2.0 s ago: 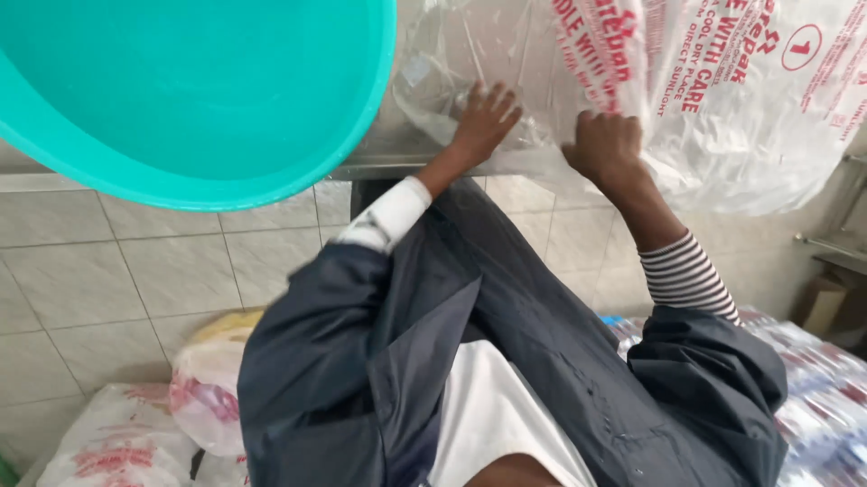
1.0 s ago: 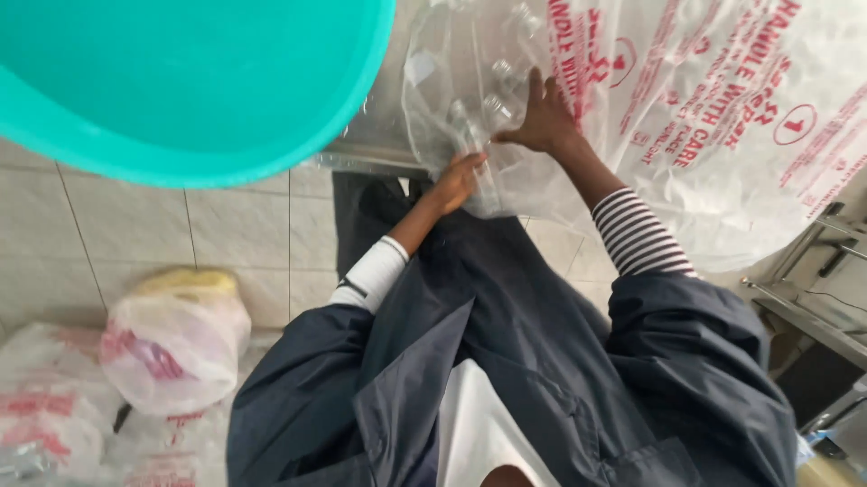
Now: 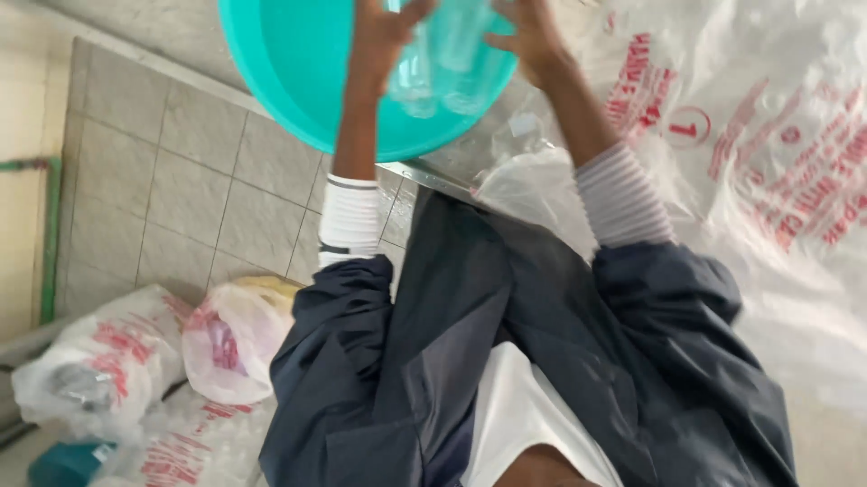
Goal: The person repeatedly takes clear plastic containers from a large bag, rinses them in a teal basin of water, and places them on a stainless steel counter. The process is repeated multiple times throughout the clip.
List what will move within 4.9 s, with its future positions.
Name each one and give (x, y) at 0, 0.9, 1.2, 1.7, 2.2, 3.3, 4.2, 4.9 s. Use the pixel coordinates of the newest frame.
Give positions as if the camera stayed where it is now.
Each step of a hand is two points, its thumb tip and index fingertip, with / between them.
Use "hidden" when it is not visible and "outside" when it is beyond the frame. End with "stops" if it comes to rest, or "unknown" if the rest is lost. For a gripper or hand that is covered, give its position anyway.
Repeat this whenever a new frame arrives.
bunch of clear plastic bottles: (440, 54) (320, 56) (320, 56) (320, 56) hidden hidden hidden hidden
bunch of clear plastic bottles: hidden (597, 146) (597, 146) (585, 140) (620, 105) (576, 106) (537, 56) (402, 130)
left hand: outside (556, 209)/(573, 197) (547, 180)/(560, 159) (565, 148)/(562, 157) (605, 147)/(588, 123) (557, 86)/(544, 119) (501, 59)/(471, 36) (341, 184)/(342, 77)
right hand: (482, 39)/outside (639, 172)/(650, 152) (622, 167)/(657, 129) (595, 147)/(624, 129) (642, 113)/(653, 95) (624, 68)/(658, 62) (593, 64)/(572, 18) (448, 132)/(426, 93)

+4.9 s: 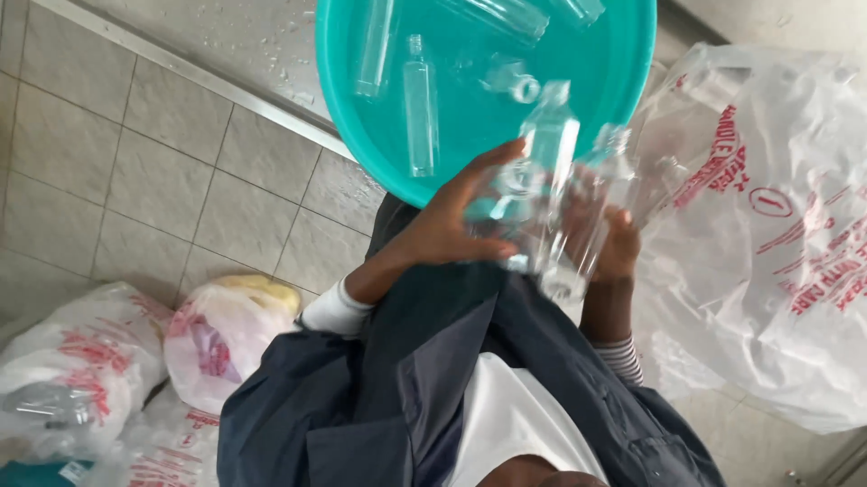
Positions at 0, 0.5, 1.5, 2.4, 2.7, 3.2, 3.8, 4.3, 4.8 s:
bunch of clear plastic bottles: (555, 196) (507, 71) hidden hidden hidden hidden hidden hidden hidden
bunch of clear plastic bottles: hidden hidden (512, 58) (489, 37) (495, 42) (492, 30) outside (550, 10) (505, 25)
left hand: (518, 263)/(521, 150) (487, 84)/(492, 20) (514, 28)/(476, 16) outside outside outside outside outside (514, 0)/outside
right hand: (624, 213)/(578, 158) (536, 93)/(555, 88) (525, 22)/(574, 9) (499, 36)/(540, 13) (510, 37)/(545, 21) (502, 21)/(541, 9) (554, 9)/outside (574, 17)/outside (503, 13)/outside

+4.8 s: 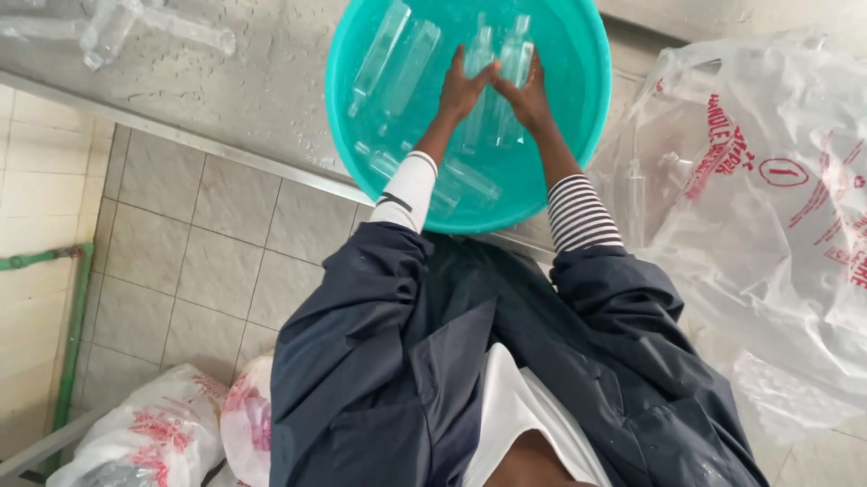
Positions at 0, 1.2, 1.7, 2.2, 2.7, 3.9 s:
bunch of clear plastic bottles: (496, 84) (576, 77) (524, 13) (219, 59) outside hidden
left hand: (499, 64)/(458, 44) (517, 44)/(574, 53) (438, 1)/(507, 8) (183, 71)/(218, 61) outside (404, 24)/(385, 11)
right hand: (491, 75)/(522, 40) (554, 13)/(560, 19) outside (154, 42)/outside outside (519, 96)/(485, 77)

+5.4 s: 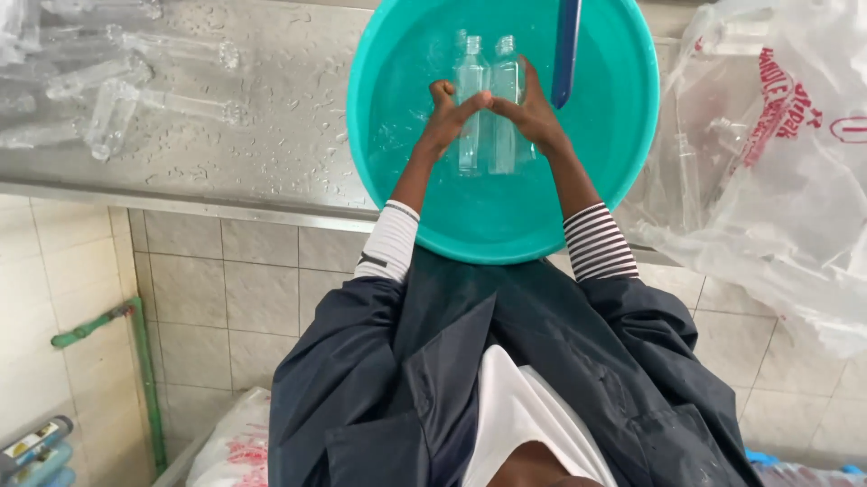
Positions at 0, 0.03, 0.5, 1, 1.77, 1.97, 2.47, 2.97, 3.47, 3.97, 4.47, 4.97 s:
bunch of clear plastic bottles: (488, 111) (487, 108) (490, 105) (489, 113) (496, 109) (493, 97) (498, 119) (463, 114) (428, 82) (187, 143) hidden hidden
left hand: (485, 90)/(459, 91) (482, 86)/(451, 87) (497, 78)/(451, 68) (489, 84)/(445, 78) unknown
right hand: (489, 97)/(524, 53) (484, 96)/(520, 53) (489, 84)/(525, 51) (485, 93)/(522, 57) (510, 98)/(532, 42) (502, 90)/(546, 22) (423, 60)/(467, 39) (376, 55)/(429, 43) (319, 19)/(393, 1) (155, 156)/(147, 89) (365, 127)/(373, 98) (680, 210)/(684, 200)

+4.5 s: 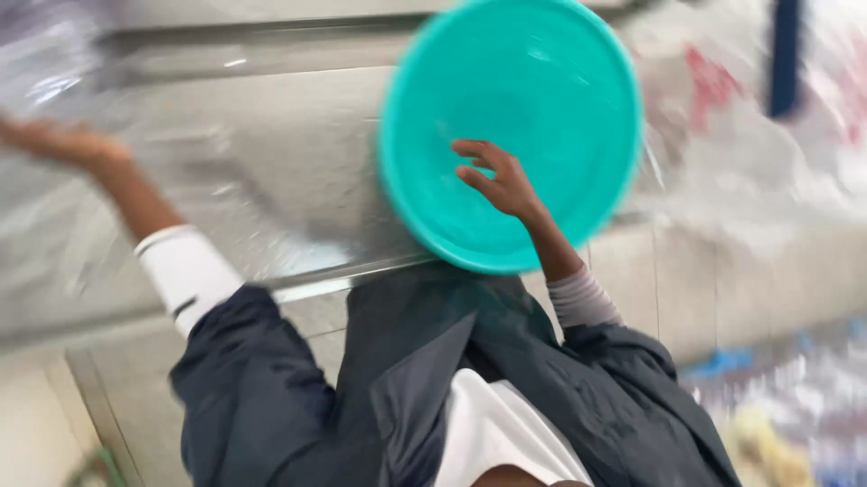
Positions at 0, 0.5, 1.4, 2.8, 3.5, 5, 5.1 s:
large clear plastic bag with red print: (745, 108) (745, 108) (815, 120) (842, 85) (838, 78) stops
left hand: (62, 90)/(26, 71) (619, 106)/(613, 90) (778, 114)/(772, 112) (713, 183)/(708, 180) (664, 171)/(685, 118) unknown
right hand: (458, 170)/(452, 142) (727, 168)/(724, 160) outside (772, 131)/(750, 91) (719, 145)/(690, 112) unknown

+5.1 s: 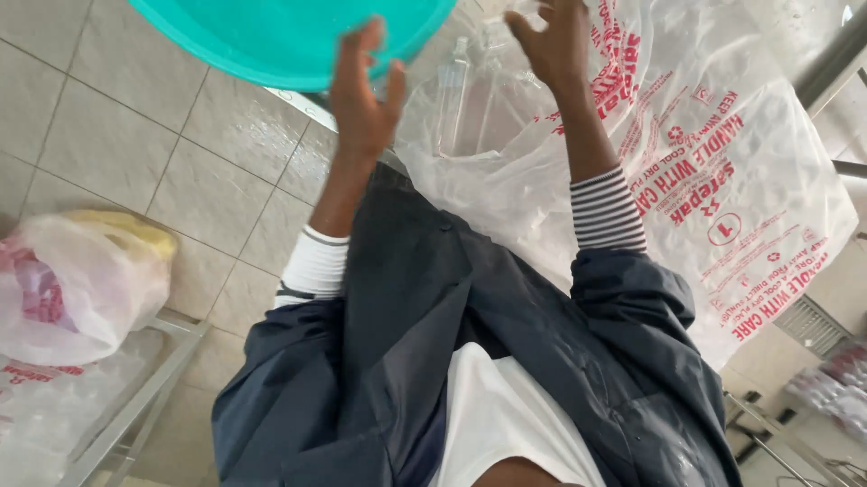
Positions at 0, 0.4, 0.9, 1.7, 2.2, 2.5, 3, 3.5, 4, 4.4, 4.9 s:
clear plastic bottle: (451, 97) (451, 97) (501, 105) hidden hidden hidden hidden hidden hidden hidden hidden
bunch of clear plastic bottles: hidden hidden hidden hidden (555, 144) (543, 132) (596, 74) (561, 65) outside outside outside
left hand: (393, 49)/(376, 16) (469, 85)/(438, 36) (495, 108)/(482, 104) (426, 8)/outside (546, 166)/(550, 125) (539, 146)/(541, 121) (589, 38)/outside (551, 64)/(538, 24) outside outside outside

